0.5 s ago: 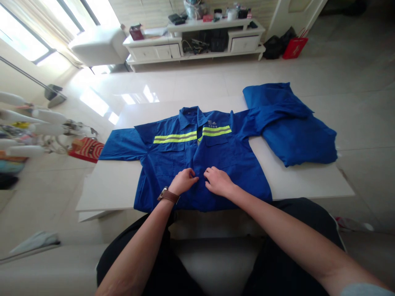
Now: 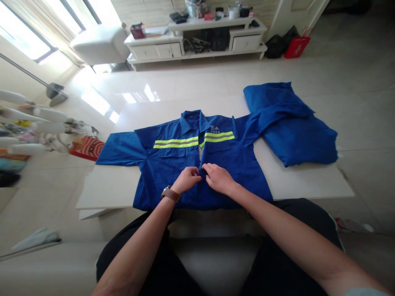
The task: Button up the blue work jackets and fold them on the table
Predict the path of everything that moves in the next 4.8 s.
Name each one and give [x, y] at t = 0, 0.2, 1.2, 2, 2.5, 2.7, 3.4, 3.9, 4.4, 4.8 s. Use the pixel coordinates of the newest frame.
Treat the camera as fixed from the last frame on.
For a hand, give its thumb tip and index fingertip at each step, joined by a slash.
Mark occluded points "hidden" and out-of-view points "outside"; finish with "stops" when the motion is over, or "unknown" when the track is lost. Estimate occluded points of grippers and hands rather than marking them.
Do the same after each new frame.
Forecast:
left hand: [200, 179]/[199, 177] [201, 181]/[204, 178] [213, 156]/[213, 144] [196, 175]/[200, 169] [198, 176]/[199, 166] [195, 175]/[196, 168] [197, 177]/[201, 174] [197, 178]/[201, 175] [198, 177]/[200, 177] [203, 171]/[201, 175]
right hand: [208, 175]/[202, 171] [208, 172]/[199, 166] [212, 171]/[208, 164] [206, 176]/[199, 169] [205, 174]/[199, 173] [207, 174]/[202, 174] [204, 173]/[203, 173] [204, 172]/[203, 171] [203, 172]/[202, 174] [204, 172]/[202, 175]

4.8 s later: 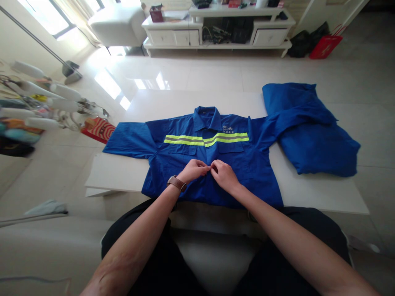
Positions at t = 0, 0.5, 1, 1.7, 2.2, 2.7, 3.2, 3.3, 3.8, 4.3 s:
blue work jacket with reflective stripes: [207, 156] [207, 156] [207, 155] [207, 155] [206, 154] [207, 155] [206, 164] stops
left hand: [211, 167]/[209, 170] [210, 168]/[206, 166] [209, 169]/[206, 164] [207, 172]/[206, 163] [208, 172]/[206, 162] [206, 173]/[206, 169] [200, 167]/[203, 165] [203, 166]/[205, 166] [210, 167]/[206, 156] [207, 165]/[210, 156]
right hand: [212, 168]/[210, 170] [212, 170]/[210, 171] [212, 168]/[211, 170] [211, 167]/[210, 168] [212, 168]/[209, 170] [210, 171]/[208, 164] [212, 176]/[213, 176] [212, 177]/[214, 178] [215, 168]/[212, 164] [220, 166]/[212, 160]

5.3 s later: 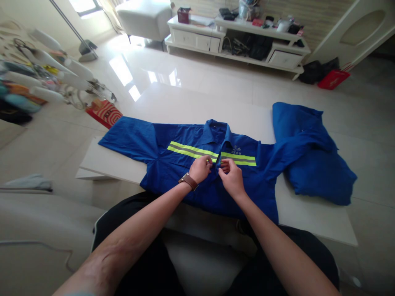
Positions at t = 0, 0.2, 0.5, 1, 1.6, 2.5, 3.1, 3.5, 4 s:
blue work jacket with reflective stripes: [213, 169] [213, 169] [212, 169] [210, 169] [209, 169] [208, 169] [207, 167] [206, 169] [203, 168]
left hand: [209, 165]/[213, 165] [211, 166]/[214, 166] [211, 167]/[214, 166] [215, 163]/[211, 164] [214, 163]/[209, 159] [210, 164]/[209, 157] [206, 170]/[212, 157] [202, 179]/[211, 165] [203, 189]/[210, 177]
right hand: [219, 168]/[220, 163] [218, 169]/[218, 163] [216, 170]/[215, 163] [216, 171]/[214, 163] [216, 171]/[215, 163] [215, 175]/[210, 164] [217, 180]/[218, 165] [224, 170]/[226, 160] [203, 138]/[205, 131]

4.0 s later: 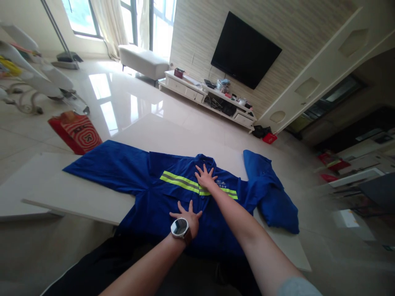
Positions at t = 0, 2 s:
blue work jacket with reflective stripes: [195, 201] [196, 191]
left hand: [197, 226]/[202, 212] [195, 213]/[200, 198]
right hand: [195, 171]/[196, 165] [281, 183]/[281, 183]

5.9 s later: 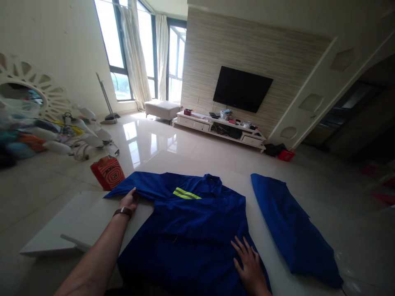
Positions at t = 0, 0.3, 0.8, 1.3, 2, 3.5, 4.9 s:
blue work jacket with reflective stripes: [194, 226] [196, 227] [200, 227] [201, 229] [200, 228] [201, 228] [205, 214]
right hand: [235, 259]/[230, 242] [235, 258]/[230, 241] [235, 258]/[231, 241] [236, 258]/[231, 241] [237, 258]/[232, 241] [237, 258]/[235, 246] [231, 221]/[231, 213]

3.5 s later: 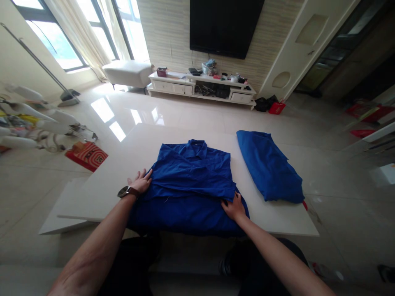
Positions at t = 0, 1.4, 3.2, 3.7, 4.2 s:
blue work jacket with reflective stripes: [190, 186] [192, 174] [194, 199] [191, 216] outside
left hand: [153, 177]/[153, 168] [162, 178]/[152, 166] [143, 212]/[137, 207] [120, 225]/[117, 218] [91, 196]/[97, 188]
right hand: [222, 200]/[221, 193] [216, 175]/[216, 169] [248, 236]/[233, 210] [259, 233]/[248, 222] [379, 252]/[366, 233]

